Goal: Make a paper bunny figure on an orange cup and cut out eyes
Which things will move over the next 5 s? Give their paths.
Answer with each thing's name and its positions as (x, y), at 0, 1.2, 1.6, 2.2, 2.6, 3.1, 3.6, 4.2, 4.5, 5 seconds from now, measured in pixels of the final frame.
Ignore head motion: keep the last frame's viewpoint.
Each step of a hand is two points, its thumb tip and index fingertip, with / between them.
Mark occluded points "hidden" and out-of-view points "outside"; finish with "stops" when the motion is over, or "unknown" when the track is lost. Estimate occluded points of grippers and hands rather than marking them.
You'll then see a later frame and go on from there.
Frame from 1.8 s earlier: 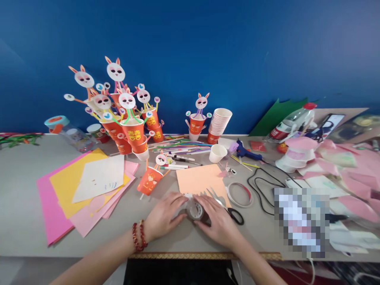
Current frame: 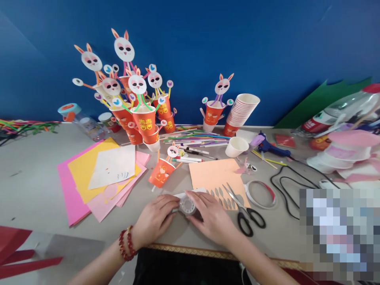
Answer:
white paper scrap with round cutouts: (189, 196) (193, 191) (193, 191) (193, 191) (194, 192) (199, 198) stops
black and white pen: (200, 154) (200, 154) (200, 154) (200, 154) (200, 154) (200, 154) (200, 154) (195, 152) (202, 149) (210, 162)
left hand: (174, 213)/(181, 208) (184, 218)/(186, 197) (184, 218)/(186, 197) (186, 220)/(186, 196) (187, 218)/(188, 198) (183, 217)/(186, 201) stops
right hand: (191, 213)/(185, 193) (191, 215)/(185, 194) (192, 215)/(185, 194) (192, 216)/(185, 194) (192, 217)/(186, 194) (204, 185)/(198, 178) (196, 152)/(195, 151) (198, 155)/(197, 156) (205, 149)/(204, 151) (210, 165)/(204, 158)

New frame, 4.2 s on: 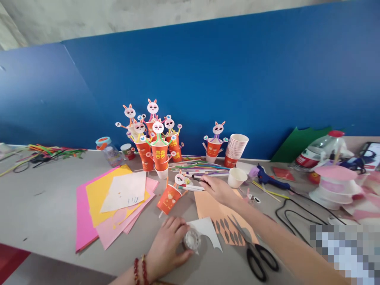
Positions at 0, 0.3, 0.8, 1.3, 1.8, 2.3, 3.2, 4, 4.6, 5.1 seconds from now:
white paper scrap with round cutouts: (203, 226) (203, 227) (202, 227) (195, 226) (194, 226) (192, 225) (191, 225) (190, 226) (197, 246) (195, 249)
black and white pen: (199, 179) (205, 178) (213, 189) (211, 221) (206, 232) (203, 234) (202, 232) (200, 224) (186, 222) (187, 227)
right hand: (202, 182)/(201, 183) (208, 178)/(208, 179) (213, 192)/(207, 185) (200, 228)/(199, 231) (199, 238)/(199, 239) (197, 240)/(197, 241) (196, 236)/(197, 241) (197, 235)/(197, 239) (190, 233)/(192, 237) (189, 235)/(191, 236)

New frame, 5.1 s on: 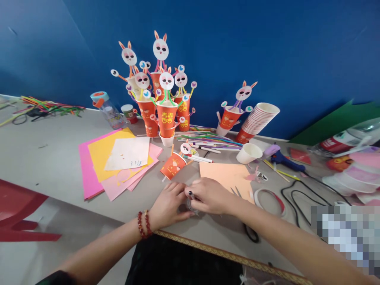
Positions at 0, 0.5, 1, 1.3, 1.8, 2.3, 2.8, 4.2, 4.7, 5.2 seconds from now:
small clear tape roll: (190, 203) (190, 205) (191, 203) (193, 203) (190, 197) (182, 196) stops
white paper scrap with round cutouts: (195, 211) (195, 203) (194, 195) (204, 196) (199, 195) (195, 196) (196, 195) (196, 194) (200, 193) (194, 191)
black and white pen: (192, 195) (197, 198) (204, 202) (221, 195) (214, 206) (215, 208) (215, 208) (218, 206) (226, 198) (209, 187)
left hand: (194, 213)/(191, 197) (194, 213)/(192, 197) (193, 213)/(192, 197) (193, 214)/(194, 195) (189, 205)/(188, 190) (183, 204)/(182, 189) (185, 206)/(185, 190) stops
right hand: (192, 200)/(193, 201) (193, 201)/(196, 204) (197, 202)/(199, 207) (210, 190)/(202, 184) (210, 201)/(201, 197) (211, 202)/(202, 199) (211, 201)/(203, 199) (210, 200)/(202, 196) (210, 193)/(201, 189) (200, 187)/(200, 192)

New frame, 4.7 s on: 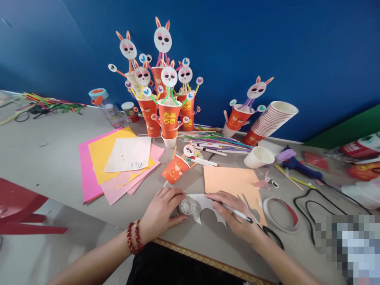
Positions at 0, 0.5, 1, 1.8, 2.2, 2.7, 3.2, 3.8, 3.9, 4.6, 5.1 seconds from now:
white paper scrap with round cutouts: (204, 202) (197, 199) (194, 199) (199, 199) (199, 198) (199, 198) (200, 196) (204, 198) (204, 198) (201, 198) (197, 217)
black and white pen: (233, 210) (215, 196) (206, 195) (214, 189) (213, 190) (213, 189) (210, 207) (203, 219) (202, 218) (201, 205) (185, 191)
right hand: (215, 203)/(206, 197) (204, 197)/(203, 202) (196, 195)/(198, 202) (204, 188)/(201, 190) (202, 188)/(198, 190) (203, 189)/(198, 189) (198, 205)/(196, 208) (196, 213)/(192, 215) (195, 214)/(192, 216) (193, 206)/(194, 212) (186, 199)/(185, 202)

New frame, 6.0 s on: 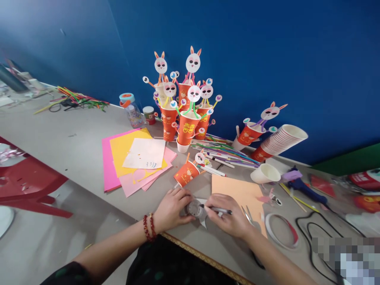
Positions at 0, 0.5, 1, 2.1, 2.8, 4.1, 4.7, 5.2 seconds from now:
small clear tape roll: (194, 207) (194, 207) (193, 207) (195, 207) (194, 199) (300, 209) stops
white paper scrap with round cutouts: (202, 211) (203, 208) (203, 210) (210, 207) (212, 207) (217, 212) (211, 209) (210, 211)
black and white pen: (217, 209) (210, 212) (209, 211) (234, 213) (238, 218) (305, 227) (274, 230) (231, 223)
left hand: (195, 219)/(195, 201) (193, 217)/(195, 202) (193, 218)/(195, 201) (193, 217)/(195, 201) (192, 204)/(192, 195) (202, 219)/(210, 210) (191, 215)/(201, 202) (196, 217)/(210, 200)
right hand: (206, 207)/(208, 213) (201, 209)/(202, 216) (200, 208)/(201, 215) (223, 209)/(220, 211) (228, 216)/(222, 205) (297, 211)/(303, 204) (263, 227)/(261, 213) (228, 225)/(222, 210)

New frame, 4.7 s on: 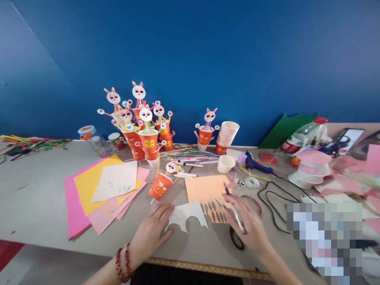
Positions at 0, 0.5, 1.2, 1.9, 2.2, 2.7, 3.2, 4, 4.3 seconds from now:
white paper scrap with round cutouts: (187, 212) (186, 215) (196, 198) (198, 198) (198, 201) (198, 202) (199, 203) stops
black and white pen: (235, 209) (207, 219) (223, 198) (224, 201) (223, 207) stops
left hand: (170, 227)/(177, 210) (175, 226)/(184, 204) (186, 201)/(188, 196) (184, 197)/(184, 196) (184, 197)/(185, 196) (183, 198)/(184, 195) (184, 198)/(182, 198) stops
right hand: (228, 210)/(223, 198) (205, 222)/(197, 209) (215, 200)/(213, 188) (217, 203)/(215, 192) (215, 210)/(213, 197) (215, 205)/(212, 196) stops

